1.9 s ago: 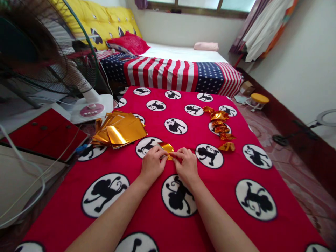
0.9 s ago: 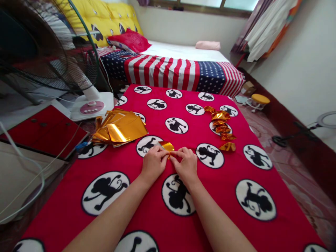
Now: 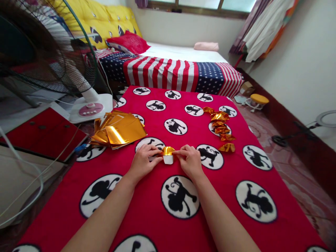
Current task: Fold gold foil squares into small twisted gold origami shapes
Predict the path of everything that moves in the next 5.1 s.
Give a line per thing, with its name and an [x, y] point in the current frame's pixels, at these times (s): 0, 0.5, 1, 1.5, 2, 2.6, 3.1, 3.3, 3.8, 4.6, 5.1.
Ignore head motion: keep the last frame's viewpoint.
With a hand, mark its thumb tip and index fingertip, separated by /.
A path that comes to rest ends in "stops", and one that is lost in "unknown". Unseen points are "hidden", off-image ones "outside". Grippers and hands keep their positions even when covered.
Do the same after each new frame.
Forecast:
left hand: [162, 158]/[163, 152] [162, 155]/[163, 153] [162, 155]/[165, 156] [163, 161]/[166, 160] [165, 160]/[164, 159] [159, 159]/[165, 159] [161, 160]/[166, 158] [161, 158]/[165, 158] [161, 156]/[164, 156] [162, 151]/[162, 154] [162, 151]/[160, 153]
right hand: [178, 154]/[173, 153] [176, 155]/[173, 152] [176, 154]/[173, 154] [176, 158]/[173, 160] [173, 160]/[173, 158] [176, 161]/[171, 158] [175, 161]/[171, 158] [176, 160]/[171, 157] [176, 156]/[172, 156] [176, 151]/[173, 152] [177, 152]/[175, 150]

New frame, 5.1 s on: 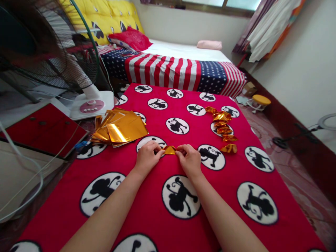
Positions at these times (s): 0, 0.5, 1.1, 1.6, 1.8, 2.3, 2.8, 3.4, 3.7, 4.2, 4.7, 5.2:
left hand: [163, 150]/[161, 153] [164, 151]/[162, 149] [164, 150]/[162, 149] [164, 150]/[163, 149] [164, 150]/[162, 148] [164, 151]/[162, 151] [165, 150]/[165, 148] [166, 148]/[167, 149] [169, 151]/[170, 151] [169, 152]/[169, 158] [169, 152]/[168, 157] [166, 148]/[166, 156]

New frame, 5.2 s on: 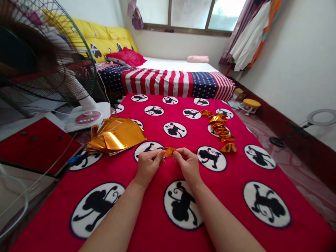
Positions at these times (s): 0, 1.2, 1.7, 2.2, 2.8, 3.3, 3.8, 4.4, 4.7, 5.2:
left hand: [165, 151]/[165, 160] [169, 154]/[166, 161] [166, 153]/[165, 147] [161, 148]/[163, 146] [163, 153]/[166, 148] [158, 151]/[165, 147] [164, 154]/[167, 147] [159, 146]/[163, 142] [161, 146]/[160, 150] [162, 147]/[160, 151]
right hand: [174, 152]/[174, 155] [173, 150]/[174, 162] [174, 149]/[177, 160] [175, 152]/[174, 150] [174, 152]/[174, 149] [174, 151]/[173, 149] [173, 152]/[173, 151] [175, 148]/[171, 148] [177, 146]/[174, 146] [177, 146]/[174, 146]

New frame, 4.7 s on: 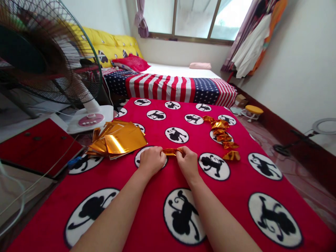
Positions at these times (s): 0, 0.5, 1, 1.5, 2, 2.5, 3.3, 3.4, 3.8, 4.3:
right hand: [179, 151]/[176, 151] [179, 152]/[176, 152] [179, 152]/[175, 154] [179, 151]/[175, 155] [177, 152]/[174, 155] [177, 152]/[173, 156] [177, 152]/[174, 158] stops

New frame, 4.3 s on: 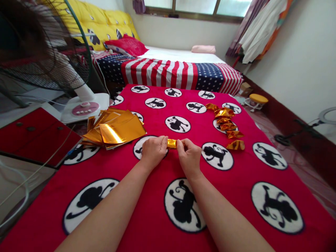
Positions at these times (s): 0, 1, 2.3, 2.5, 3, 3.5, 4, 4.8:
folded gold foil piece: [172, 143] [173, 141] [173, 139] [174, 140] [171, 142] [173, 140] [173, 140] [178, 137]
right hand: [179, 141]/[177, 148] [181, 138]/[179, 143] [179, 139]/[179, 141] [180, 138]/[180, 140] [178, 140]/[177, 143] [180, 139]/[179, 142] [182, 138]/[180, 141] [188, 136]/[187, 138]

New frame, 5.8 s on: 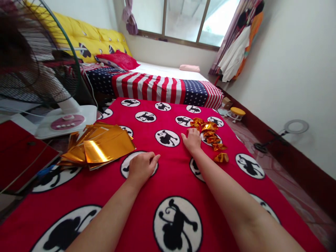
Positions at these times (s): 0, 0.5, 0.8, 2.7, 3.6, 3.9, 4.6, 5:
gold foil sheet with white back: hidden hidden hidden [156, 145] [156, 156] [165, 151] [160, 155] [160, 152]
left hand: [159, 155]/[153, 164] [159, 155]/[153, 164] [159, 155]/[153, 163] [143, 141]/[149, 138] [144, 144]/[152, 147] [147, 151]/[150, 142] [155, 164]/[160, 155] [156, 160]/[157, 160]
right hand: [183, 133]/[187, 131] [188, 130]/[195, 128] [187, 131]/[196, 128] [166, 152]/[168, 142] [168, 156]/[168, 142] [177, 160]/[169, 148] [170, 161]/[163, 154] [163, 159]/[160, 161]

